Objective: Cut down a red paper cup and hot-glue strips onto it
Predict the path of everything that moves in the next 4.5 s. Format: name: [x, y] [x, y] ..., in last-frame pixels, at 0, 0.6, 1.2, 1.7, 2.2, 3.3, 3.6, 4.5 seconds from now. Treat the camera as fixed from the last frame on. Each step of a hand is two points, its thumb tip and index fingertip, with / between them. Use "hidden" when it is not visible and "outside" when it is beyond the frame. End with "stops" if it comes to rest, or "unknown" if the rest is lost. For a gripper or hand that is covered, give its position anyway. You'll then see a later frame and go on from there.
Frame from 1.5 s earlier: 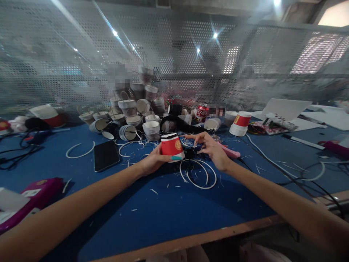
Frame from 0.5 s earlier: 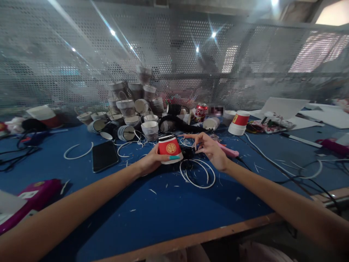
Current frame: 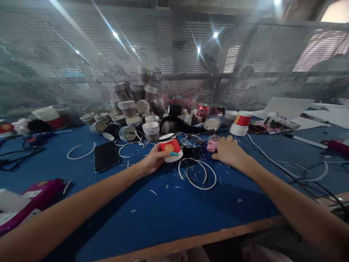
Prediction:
pink hot glue gun: [214, 146] [212, 131] [202, 137] stops
left hand: [173, 154]/[173, 143] [171, 154]/[175, 141] [168, 156]/[175, 144] stops
right hand: [214, 155]/[222, 144] [206, 134]/[204, 141] [200, 140]/[198, 153] [200, 141]/[197, 154] [199, 141]/[197, 156] [201, 139]/[200, 153] stops

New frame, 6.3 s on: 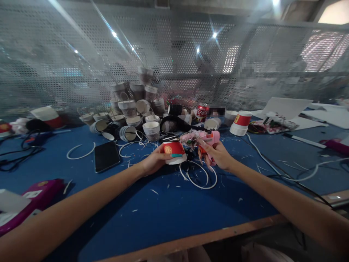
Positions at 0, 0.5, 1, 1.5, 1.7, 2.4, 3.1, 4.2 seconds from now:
pink hot glue gun: [203, 138] [204, 138] [205, 135] [210, 142] [222, 148] stops
right hand: [201, 142]/[201, 158] [201, 142]/[205, 158] [201, 140]/[205, 150] [209, 146]/[212, 138] [201, 154]/[196, 146] [202, 152]/[200, 148] [199, 155]/[197, 149] [205, 147]/[204, 143]

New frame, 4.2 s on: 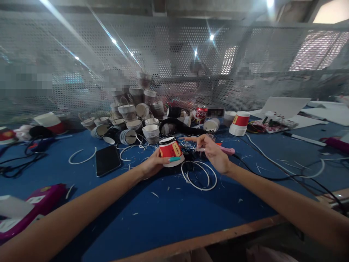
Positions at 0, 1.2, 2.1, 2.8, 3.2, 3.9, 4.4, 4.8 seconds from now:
red paper cup with black trim: [171, 151] [170, 151] [168, 147] [166, 144] [166, 142] [165, 142] [168, 145] [169, 148]
pink hot glue gun: [222, 149] [206, 138] [208, 140] [211, 139] [208, 141] [225, 130] [216, 131] [220, 133]
white paper rim ring: [195, 175] [195, 175] [183, 171] [182, 165] [181, 163] hidden hidden hidden
left hand: [173, 161]/[178, 147] [172, 157]/[174, 146] [175, 161]/[170, 142] [174, 154]/[168, 139] [171, 148]/[168, 136] [172, 150]/[166, 136] [174, 157]/[170, 142] [174, 157]/[172, 144]
right hand: [203, 149]/[202, 145] [200, 142]/[201, 143] [201, 144]/[200, 151] [200, 142]/[203, 152] [201, 140]/[193, 140] [223, 124]/[215, 122] [208, 136]/[210, 137] [214, 138]/[209, 143]

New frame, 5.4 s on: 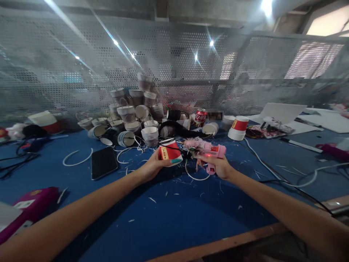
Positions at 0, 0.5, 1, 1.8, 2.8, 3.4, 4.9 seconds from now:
pink hot glue gun: [208, 151] [199, 156] [198, 155] [202, 153] stops
left hand: [174, 161]/[174, 148] [180, 166]/[176, 151] [179, 165]/[174, 151] stops
right hand: [200, 157]/[199, 160] [192, 165]/[189, 162] [190, 166]/[194, 167] [193, 161]/[194, 162] [192, 163]/[191, 162] [194, 159]/[194, 159] [193, 158]/[193, 159]

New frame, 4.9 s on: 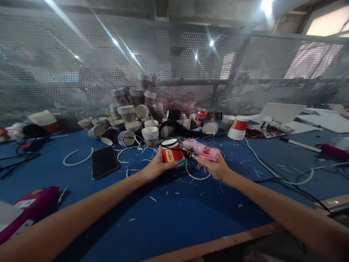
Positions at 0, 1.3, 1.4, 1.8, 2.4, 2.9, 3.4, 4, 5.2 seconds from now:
pink hot glue gun: [203, 151] [221, 154] [221, 154] [221, 154] [221, 154] [221, 154] [221, 154] [221, 154] [209, 144]
right hand: [194, 158]/[194, 158] [202, 170]/[189, 159] [199, 177]/[185, 170] [197, 175]/[183, 165] [199, 164]/[197, 156] [199, 167]/[195, 163] [195, 177]/[187, 170] [202, 159]/[202, 152] [203, 148]/[202, 157]

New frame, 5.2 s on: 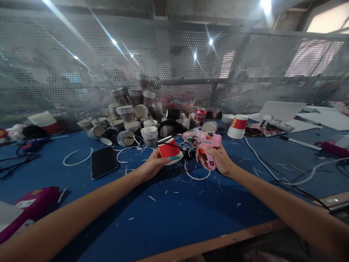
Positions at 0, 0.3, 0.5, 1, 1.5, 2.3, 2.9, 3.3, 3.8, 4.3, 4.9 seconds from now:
pink hot glue gun: [206, 143] [203, 145] [203, 145] [201, 148] [202, 147] [211, 149] [222, 156] [222, 156] [222, 156] [213, 150] [203, 139]
right hand: [202, 147]/[200, 156] [199, 151]/[199, 158] [199, 151]/[199, 159] [197, 155]/[199, 163] [199, 153]/[197, 158] [215, 154]/[218, 149] [197, 172]/[182, 162] [201, 157]/[196, 147] [194, 173]/[187, 168] [210, 162]/[220, 151] [201, 146]/[201, 142]

